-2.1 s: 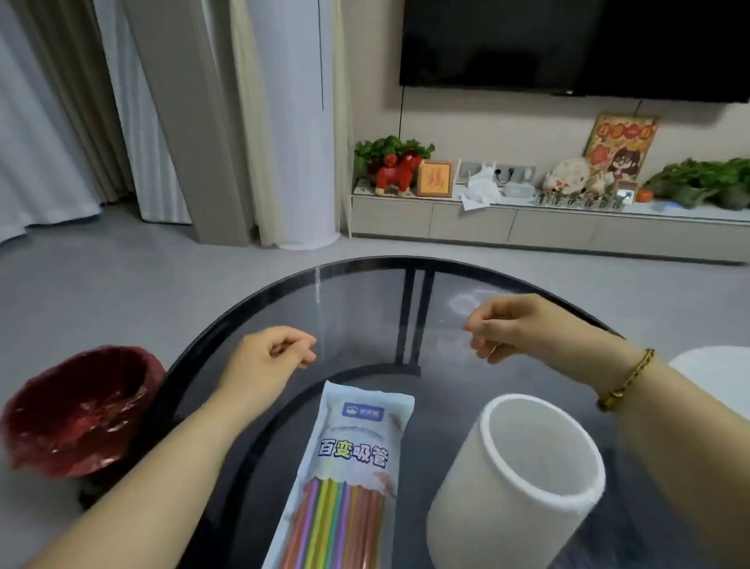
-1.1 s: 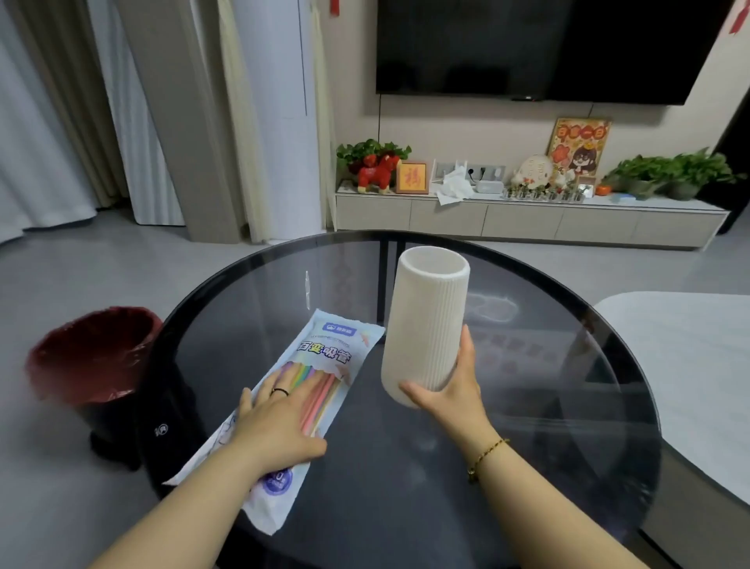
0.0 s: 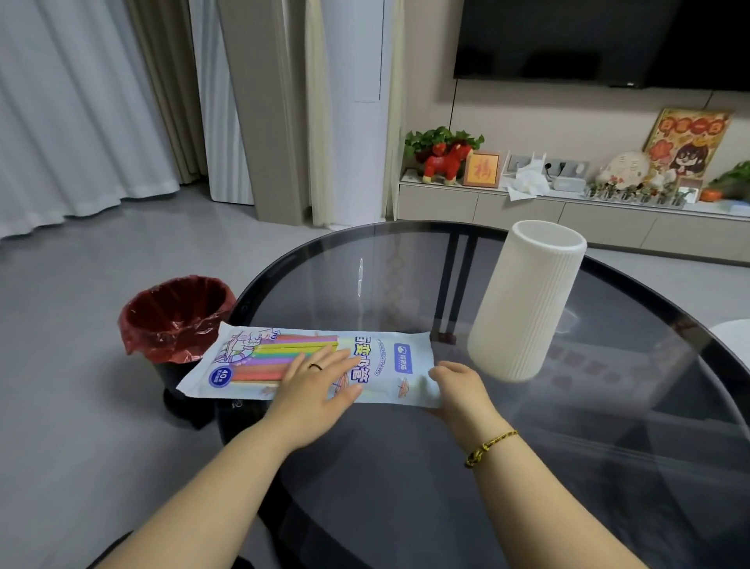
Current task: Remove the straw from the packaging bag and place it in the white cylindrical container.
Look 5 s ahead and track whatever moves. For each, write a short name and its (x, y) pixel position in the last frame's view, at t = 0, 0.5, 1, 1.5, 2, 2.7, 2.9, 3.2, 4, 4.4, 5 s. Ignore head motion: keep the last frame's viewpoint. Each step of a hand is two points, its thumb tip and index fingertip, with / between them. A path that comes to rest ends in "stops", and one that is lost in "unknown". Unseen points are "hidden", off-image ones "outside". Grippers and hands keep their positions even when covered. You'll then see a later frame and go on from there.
light blue straw packaging bag: (311, 365) (337, 348) (335, 346) (337, 339) (343, 334) (346, 330) (349, 328) (351, 324) (327, 267) (307, 302) (307, 371)
left hand: (358, 376)/(362, 347) (412, 410)/(408, 383) (379, 402)/(379, 381) (363, 394)/(365, 394) (337, 365)/(334, 368) (336, 344)/(332, 352) (337, 353)/(341, 343) (302, 328)/(353, 361) (363, 305)/(308, 267) (334, 308)/(323, 297) (324, 377)/(325, 401)
right hand: (431, 380)/(424, 377) (388, 409)/(407, 417) (380, 403)/(364, 413) (369, 404)/(357, 415) (363, 416)/(347, 425) (377, 386)/(388, 344) (391, 364)/(381, 347) (406, 364)/(380, 350) (443, 371)/(404, 359) (415, 363)/(398, 368) (415, 392)/(415, 369)

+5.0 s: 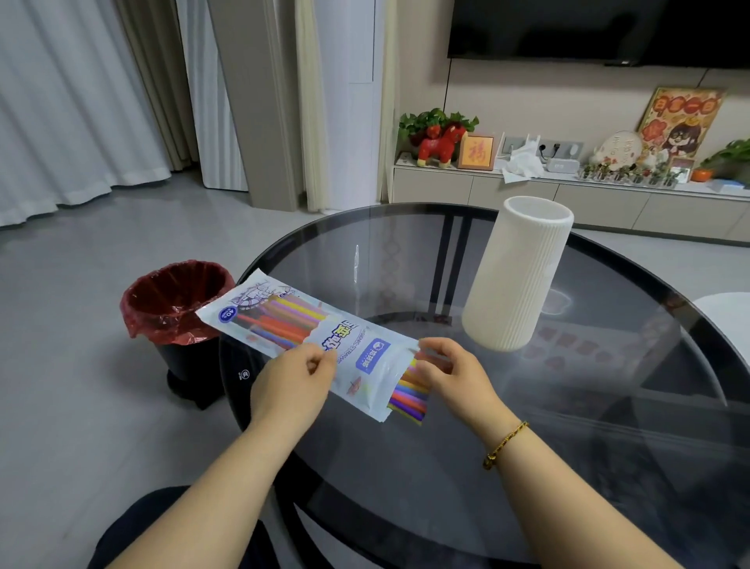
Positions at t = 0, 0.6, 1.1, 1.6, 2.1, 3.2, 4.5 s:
bunch of colorful straws: hidden (412, 365) (438, 371) (423, 361) (470, 364) (509, 311) (504, 291)
left hand: (326, 346)/(328, 369) (371, 356)/(363, 318) (373, 357)/(362, 318) (374, 356)/(364, 317) (376, 358)/(363, 319) (483, 367)/(480, 384) (484, 372)/(475, 386)
right hand: (413, 359)/(412, 340) (403, 359)/(422, 381) (459, 381)/(467, 385) (426, 380)/(423, 368) (518, 389)/(522, 393) (557, 304)/(637, 210) (445, 305)/(462, 318)

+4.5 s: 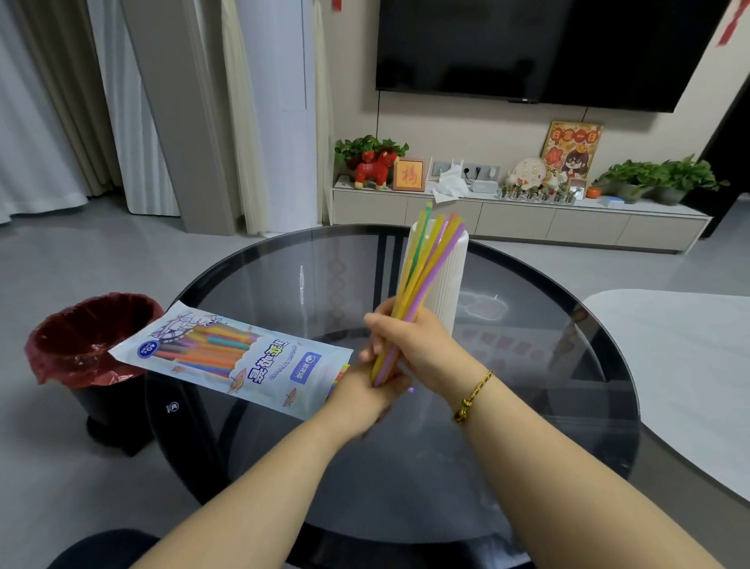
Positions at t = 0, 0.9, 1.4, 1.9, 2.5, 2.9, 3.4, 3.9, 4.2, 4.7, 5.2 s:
bunch of colorful straws: (410, 303) (534, 145) (460, 207) (449, 219) stops
bunch of colorful straws: hidden hidden hidden hidden hidden (342, 380) (363, 372) (359, 368) (358, 364) (402, 369) (480, 360)
left hand: (403, 376)/(392, 389) (463, 265)/(392, 203) (458, 264)/(413, 214) (447, 270)/(394, 221) (296, 369)/(289, 344) (303, 386)/(287, 346) (305, 385)/(288, 347) (305, 386)/(288, 347) (305, 387)/(289, 347) (304, 388)/(289, 350) (295, 367)/(287, 337)
right hand: (360, 319)/(373, 329) (497, 140)/(494, 147) (427, 218)/(431, 216) (437, 203)/(439, 202) (380, 312)/(378, 308) (328, 376)/(339, 380) (377, 381)/(385, 382) (368, 385)/(361, 350) (370, 364)/(370, 356) (459, 379)/(457, 372) (529, 356)/(518, 348)

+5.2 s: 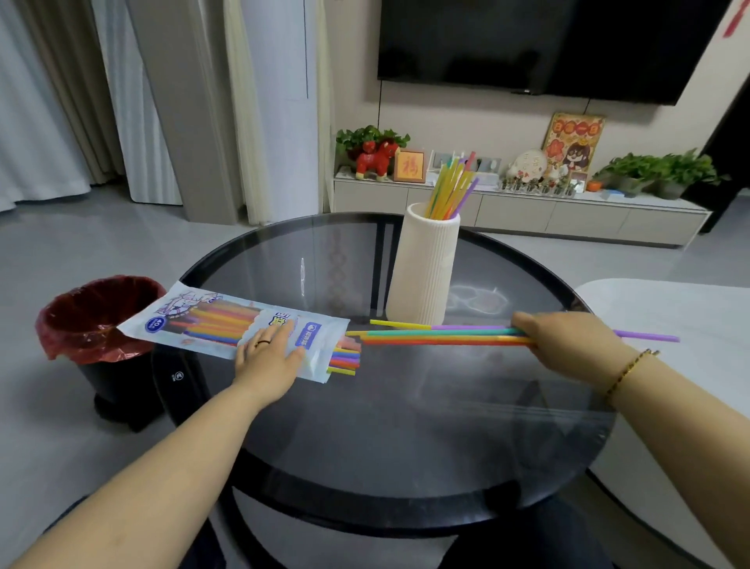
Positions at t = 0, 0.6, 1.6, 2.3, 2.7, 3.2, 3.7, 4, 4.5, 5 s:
bunch of colorful straws: (469, 337) (428, 323) (361, 285) (354, 307) (353, 307) (359, 305) (375, 269) (423, 225) (575, 114) (472, 136)
left hand: (294, 341)/(287, 315) (403, 345)/(397, 348) (384, 317)/(381, 319) (374, 348)/(372, 351) (380, 348)/(376, 338) (378, 360)/(373, 357) (378, 342)/(369, 349) (395, 321)/(378, 325) (413, 258)/(388, 215) (454, 242)/(426, 200)
right hand: (514, 332)/(505, 325) (428, 313)/(420, 302) (324, 264)/(330, 259) (320, 290)/(325, 285) (319, 283)/(327, 262) (331, 288)/(333, 292) (333, 264)/(335, 273) (366, 240)/(380, 256) (521, 111)/(519, 134) (429, 163)/(432, 162)

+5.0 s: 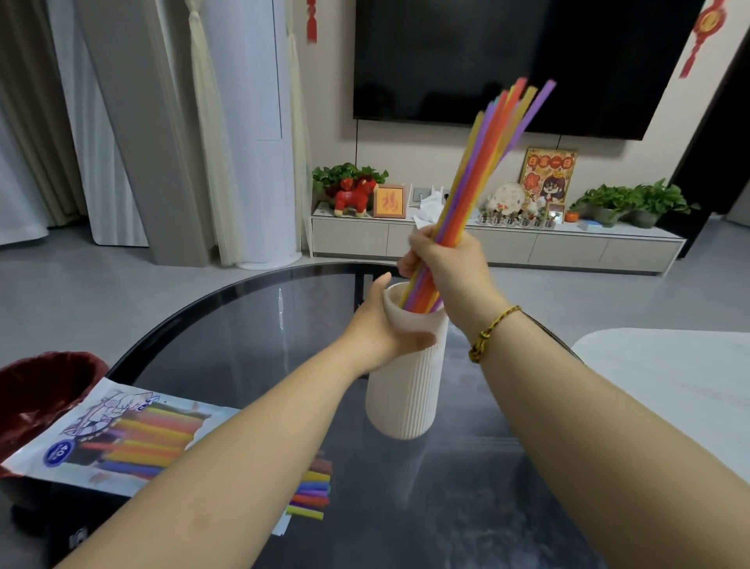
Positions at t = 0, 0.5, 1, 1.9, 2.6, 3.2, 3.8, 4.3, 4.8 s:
bunch of colorful straws: (459, 211) (419, 284) hidden hidden hidden hidden hidden hidden hidden
bunch of colorful straws: hidden hidden hidden (311, 478) (345, 473) (337, 481) (430, 474) (432, 453) (355, 441)
left hand: (443, 333)/(407, 274) (436, 337)/(415, 289) (347, 367)/(354, 345) (251, 483)/(239, 434) (253, 483)/(240, 433) (256, 484)/(241, 436) (256, 488)/(244, 441) (405, 544)/(388, 456) (362, 505)/(370, 516)
right hand: (409, 240)/(412, 244) (399, 244)/(416, 227) (465, 233)/(471, 194) (312, 499)/(312, 449) (381, 474)/(382, 464) (354, 490)/(357, 465) (475, 462)/(462, 457) (459, 441)/(446, 424) (376, 413)/(368, 372)

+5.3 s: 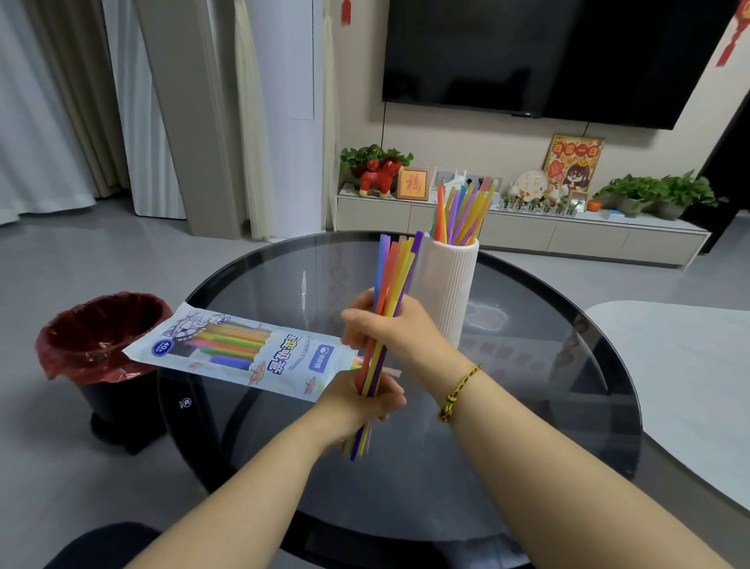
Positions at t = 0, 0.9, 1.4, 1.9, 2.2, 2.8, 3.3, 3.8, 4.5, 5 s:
bunch of colorful straws: (380, 340) (503, 210) (576, 142) (459, 224) (461, 227) hidden hidden hidden hidden hidden
bunch of colorful straws: hidden hidden hidden hidden hidden hidden (361, 370) (365, 375) (373, 373) (421, 376)
left hand: (403, 392)/(401, 395) (428, 334)/(435, 309) (466, 254)/(424, 199) (469, 258)/(440, 218) (465, 262)/(447, 225) (332, 336)/(334, 316) (315, 374)/(304, 340) stops
right hand: (338, 313)/(346, 321) (459, 197)/(466, 206) (532, 128)/(534, 129) (448, 192)/(454, 180) (466, 180)/(470, 170) (431, 252)/(429, 233) (358, 361)/(368, 350) (380, 377)/(382, 371) (396, 378)/(390, 365) (450, 375)/(439, 369)

